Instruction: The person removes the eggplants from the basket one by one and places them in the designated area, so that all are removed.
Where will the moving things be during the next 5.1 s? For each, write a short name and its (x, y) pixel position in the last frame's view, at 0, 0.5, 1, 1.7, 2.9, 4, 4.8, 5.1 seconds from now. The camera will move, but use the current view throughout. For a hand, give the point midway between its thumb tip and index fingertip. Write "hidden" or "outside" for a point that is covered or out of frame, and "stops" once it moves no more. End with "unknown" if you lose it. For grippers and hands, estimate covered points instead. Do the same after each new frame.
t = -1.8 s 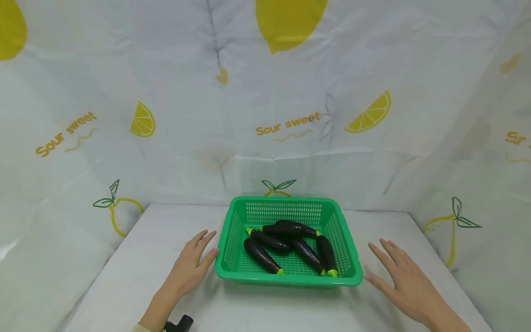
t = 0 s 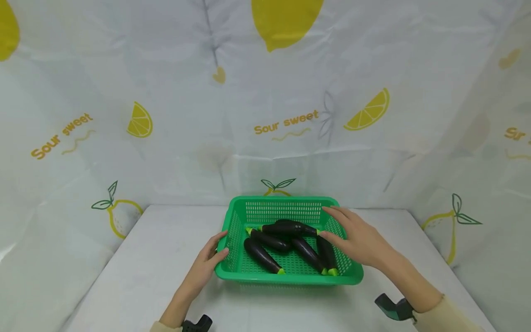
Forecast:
dark purple eggplant: (283, 230) (283, 230) (283, 230) (283, 230) (282, 225) (293, 210) (322, 211) (334, 212)
right hand: (329, 222) (312, 212) (304, 208) (299, 212) (295, 223) (307, 205) (342, 210) (356, 211)

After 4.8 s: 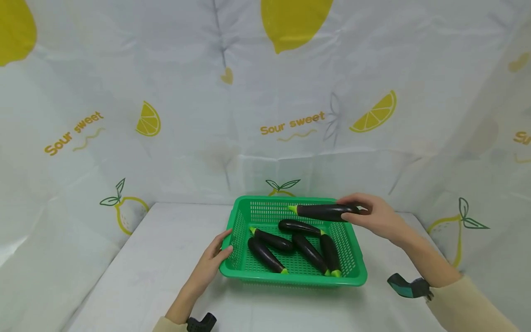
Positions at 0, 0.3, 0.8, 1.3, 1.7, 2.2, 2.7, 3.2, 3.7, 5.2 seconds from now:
dark purple eggplant: (327, 212) (339, 213) (360, 214) (377, 214) (385, 218) (385, 234) (380, 244) stops
right hand: (347, 211) (361, 213) (384, 214) (402, 214) (409, 219) (404, 233) (397, 242) (396, 247) (396, 246) (372, 219)

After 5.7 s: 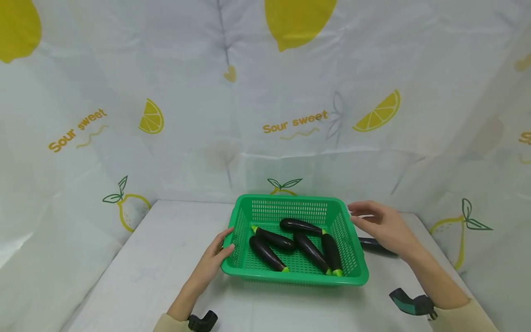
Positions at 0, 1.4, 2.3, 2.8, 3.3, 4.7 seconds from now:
right hand: (357, 215) (303, 215) (285, 229) (284, 237) (286, 242) (291, 232)

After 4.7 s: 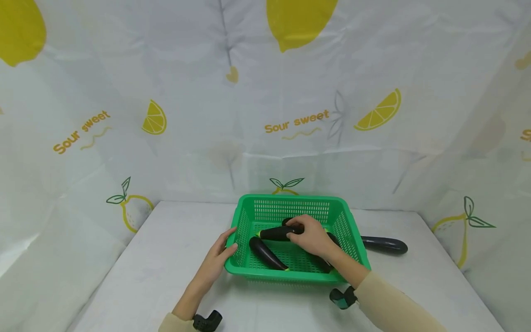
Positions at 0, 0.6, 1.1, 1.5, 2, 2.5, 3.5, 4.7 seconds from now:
dark purple eggplant: (281, 233) (296, 224) (322, 218) (346, 215) (375, 219) (395, 227) (397, 258) (386, 257)
right hand: (294, 231) (315, 220) (347, 215) (376, 215) (407, 219) (428, 230) (423, 258) (411, 254)

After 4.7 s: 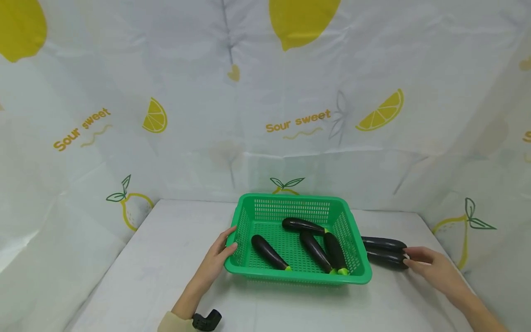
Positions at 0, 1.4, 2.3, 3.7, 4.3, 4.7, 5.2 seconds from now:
right hand: (411, 255) (364, 227) (336, 226) (326, 230) (325, 238) (323, 241) (324, 246)

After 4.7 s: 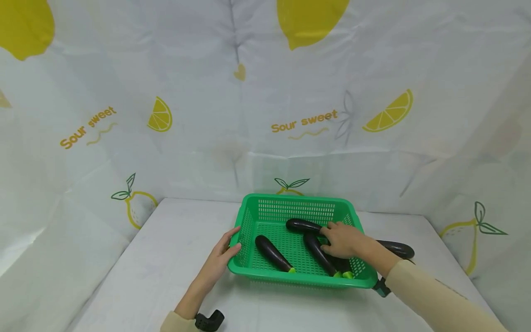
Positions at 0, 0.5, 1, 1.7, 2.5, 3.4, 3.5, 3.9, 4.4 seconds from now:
dark purple eggplant: (339, 261) (339, 262) (339, 261) (340, 254) (349, 244) (358, 238) (358, 238) (372, 240) (396, 246)
right hand: (328, 243) (329, 248) (330, 248) (332, 232) (349, 222) (387, 230) (387, 230) (405, 236) (430, 248)

